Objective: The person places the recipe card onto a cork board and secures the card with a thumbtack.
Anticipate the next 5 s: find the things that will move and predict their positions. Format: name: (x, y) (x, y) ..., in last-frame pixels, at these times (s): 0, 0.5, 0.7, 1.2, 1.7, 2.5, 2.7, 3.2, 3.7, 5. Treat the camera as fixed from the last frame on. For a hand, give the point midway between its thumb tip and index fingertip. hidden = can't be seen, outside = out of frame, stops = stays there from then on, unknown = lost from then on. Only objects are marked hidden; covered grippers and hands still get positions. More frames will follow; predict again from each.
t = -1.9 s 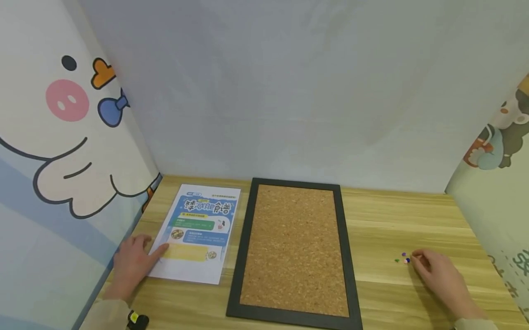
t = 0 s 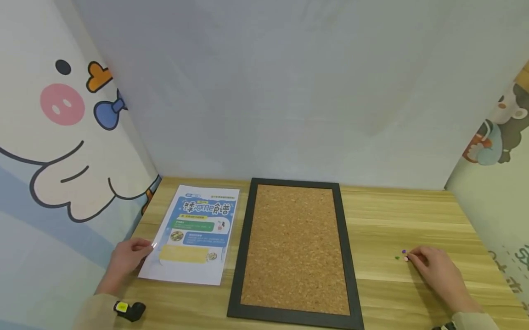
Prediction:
laminated recipe card: (192, 234) (190, 233) (190, 233) (189, 235) (189, 236) (185, 226) (185, 224) (195, 218) (216, 217) (272, 225)
left hand: (154, 241) (154, 241) (154, 241) (152, 238) (154, 237) (149, 234) (150, 232) (157, 227) (177, 226) (232, 231)

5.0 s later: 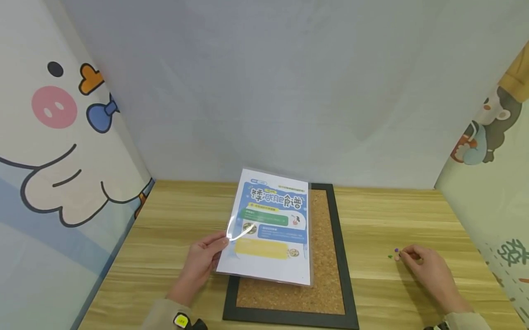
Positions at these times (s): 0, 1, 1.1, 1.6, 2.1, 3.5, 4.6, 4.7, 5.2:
laminated recipe card: (268, 226) (285, 234) (285, 234) stops
blue thumbtack: hidden (392, 250) (389, 249) (375, 242) (362, 232) (341, 223) (313, 219) (308, 218) (286, 207)
left hand: (228, 233) (244, 239) (245, 239) (245, 240) (247, 241) (250, 247) stops
right hand: (389, 248) (381, 245) (378, 244) (365, 237) (354, 228) (333, 219) (306, 217) (301, 216) (281, 205)

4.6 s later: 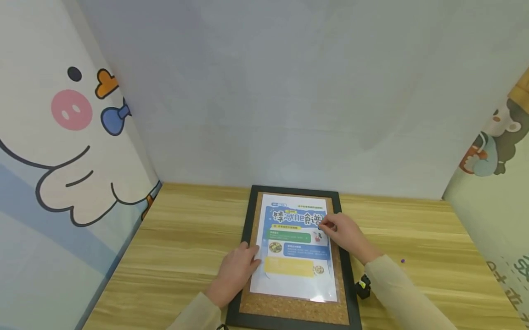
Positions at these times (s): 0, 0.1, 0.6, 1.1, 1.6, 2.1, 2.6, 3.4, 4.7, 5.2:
blue thumbtack: (320, 226) (315, 225) (292, 213) (283, 205) (280, 203) (274, 206) (269, 201) (269, 198) stops
right hand: (313, 225) (307, 224) (288, 211) (279, 202) (277, 200) (270, 205) (267, 198) stops

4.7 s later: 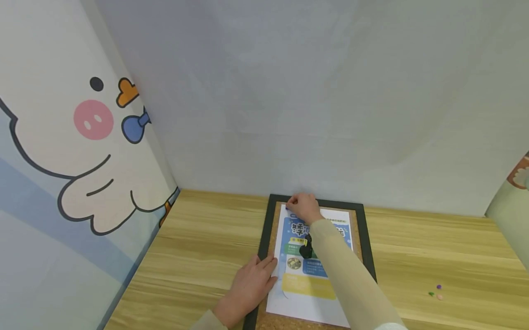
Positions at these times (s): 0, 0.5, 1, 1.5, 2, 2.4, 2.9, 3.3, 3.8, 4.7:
right hand: (283, 203) (284, 204) (284, 205) (286, 204) (292, 204) (298, 205) (306, 209) (312, 211) (318, 214) (330, 223)

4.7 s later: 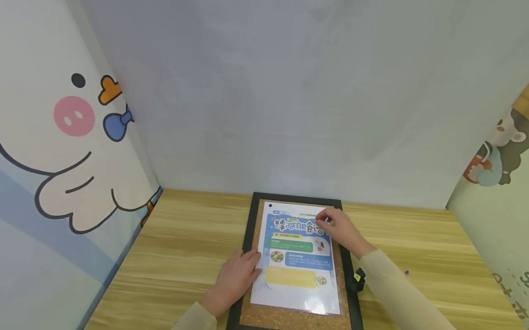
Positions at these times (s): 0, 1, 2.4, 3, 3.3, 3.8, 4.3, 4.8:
right hand: (310, 218) (326, 224) (359, 239) (379, 251) (386, 258) (394, 268) (398, 274) (396, 274)

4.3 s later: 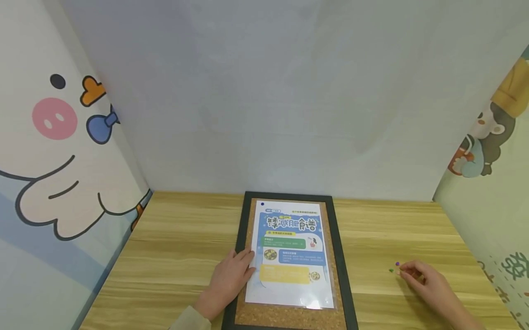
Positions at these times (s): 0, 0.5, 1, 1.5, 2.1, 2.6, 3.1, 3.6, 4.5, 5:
pink thumbtack: (398, 272) (398, 271) (398, 270) (398, 270) (397, 269) (389, 262) (376, 246) (360, 238) (342, 221) (332, 215)
right hand: (389, 266) (386, 266) (386, 266) (386, 267) (385, 267) (378, 257) (365, 242) (350, 234) (333, 218) (325, 212)

